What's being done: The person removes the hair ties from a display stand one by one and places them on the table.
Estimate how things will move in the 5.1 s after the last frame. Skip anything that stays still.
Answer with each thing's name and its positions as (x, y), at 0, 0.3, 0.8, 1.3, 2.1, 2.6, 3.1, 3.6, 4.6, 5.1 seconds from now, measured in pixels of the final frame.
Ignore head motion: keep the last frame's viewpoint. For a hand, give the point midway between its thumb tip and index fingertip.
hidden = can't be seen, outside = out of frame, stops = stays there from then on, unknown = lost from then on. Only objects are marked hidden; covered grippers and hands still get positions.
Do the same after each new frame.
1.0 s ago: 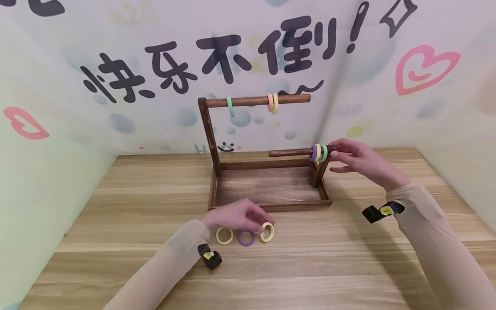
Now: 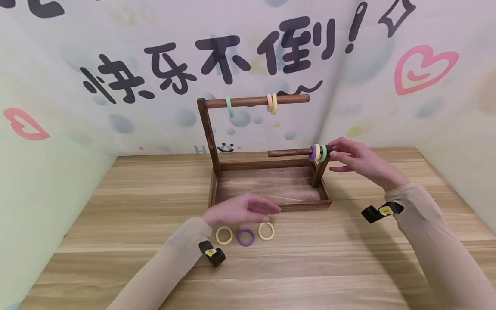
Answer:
purple hair tie: (312, 153) (312, 153) (312, 153) (312, 153) (314, 154) (312, 152) (307, 153) (299, 153) (282, 155) (273, 156)
left hand: (274, 215) (283, 204) (299, 184) (309, 152) (315, 152) (314, 152) (310, 150) (301, 150) (283, 151) (272, 151)

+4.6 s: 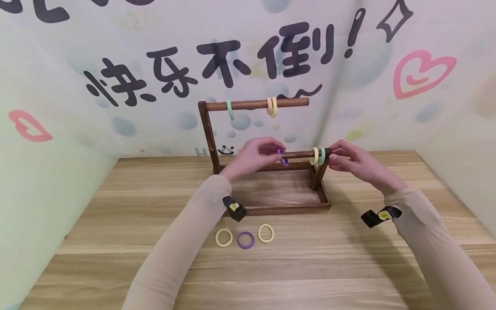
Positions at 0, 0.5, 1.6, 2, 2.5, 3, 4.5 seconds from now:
purple hair tie: (282, 158) (273, 158) (258, 165) (258, 171) (259, 178) (263, 185) (286, 212)
left hand: (283, 153) (272, 154) (256, 163) (256, 168) (256, 174) (261, 182) (285, 209)

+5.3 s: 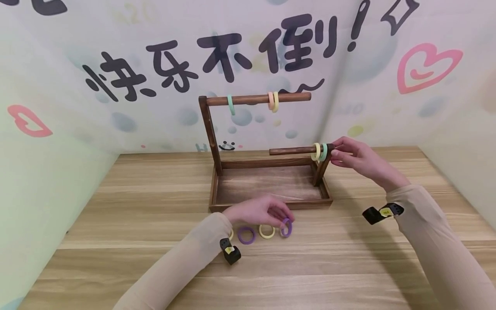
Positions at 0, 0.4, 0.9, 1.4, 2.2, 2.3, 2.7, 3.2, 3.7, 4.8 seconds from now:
yellow hair tie: (316, 152) (316, 152) (316, 152) (316, 152) (316, 152) (316, 152) (316, 153) (316, 153) (310, 151) (287, 153)
left hand: (288, 225) (286, 221) (289, 202) (302, 171) (316, 143) (316, 144) (316, 149) (318, 151) (312, 147) (288, 147)

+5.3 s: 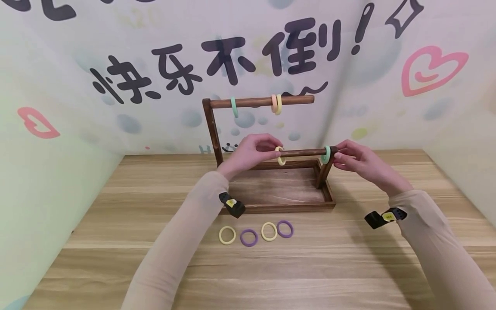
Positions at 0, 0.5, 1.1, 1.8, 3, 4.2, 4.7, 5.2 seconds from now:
yellow hair tie: (281, 156) (271, 157) (270, 166) (278, 180) (305, 208) (305, 226) stops
left hand: (281, 150) (270, 151) (268, 161) (278, 175) (307, 203) (307, 221) stops

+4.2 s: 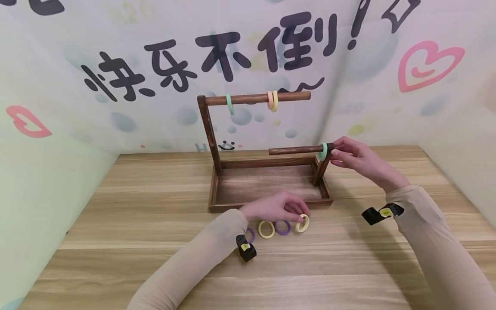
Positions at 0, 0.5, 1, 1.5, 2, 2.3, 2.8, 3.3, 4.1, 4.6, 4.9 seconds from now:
left hand: (305, 218) (302, 218) (305, 217) (305, 205) (309, 188) (312, 177) (317, 150) (323, 144) (327, 148) (324, 147) (321, 147)

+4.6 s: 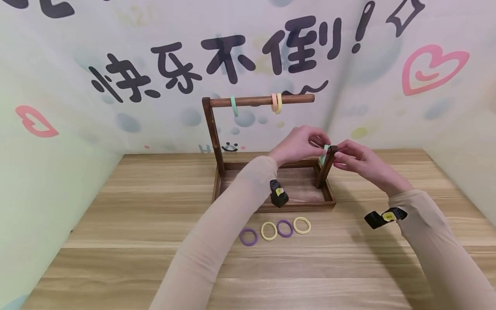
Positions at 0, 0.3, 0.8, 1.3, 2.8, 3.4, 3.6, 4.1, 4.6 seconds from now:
mint green hair tie: (324, 155) (321, 155) (310, 154) (301, 155) (265, 149) (261, 164) (263, 169) (277, 182) (294, 194)
left hand: (327, 149) (324, 149) (312, 148) (303, 148) (264, 143) (261, 158) (262, 163) (275, 176) (293, 187)

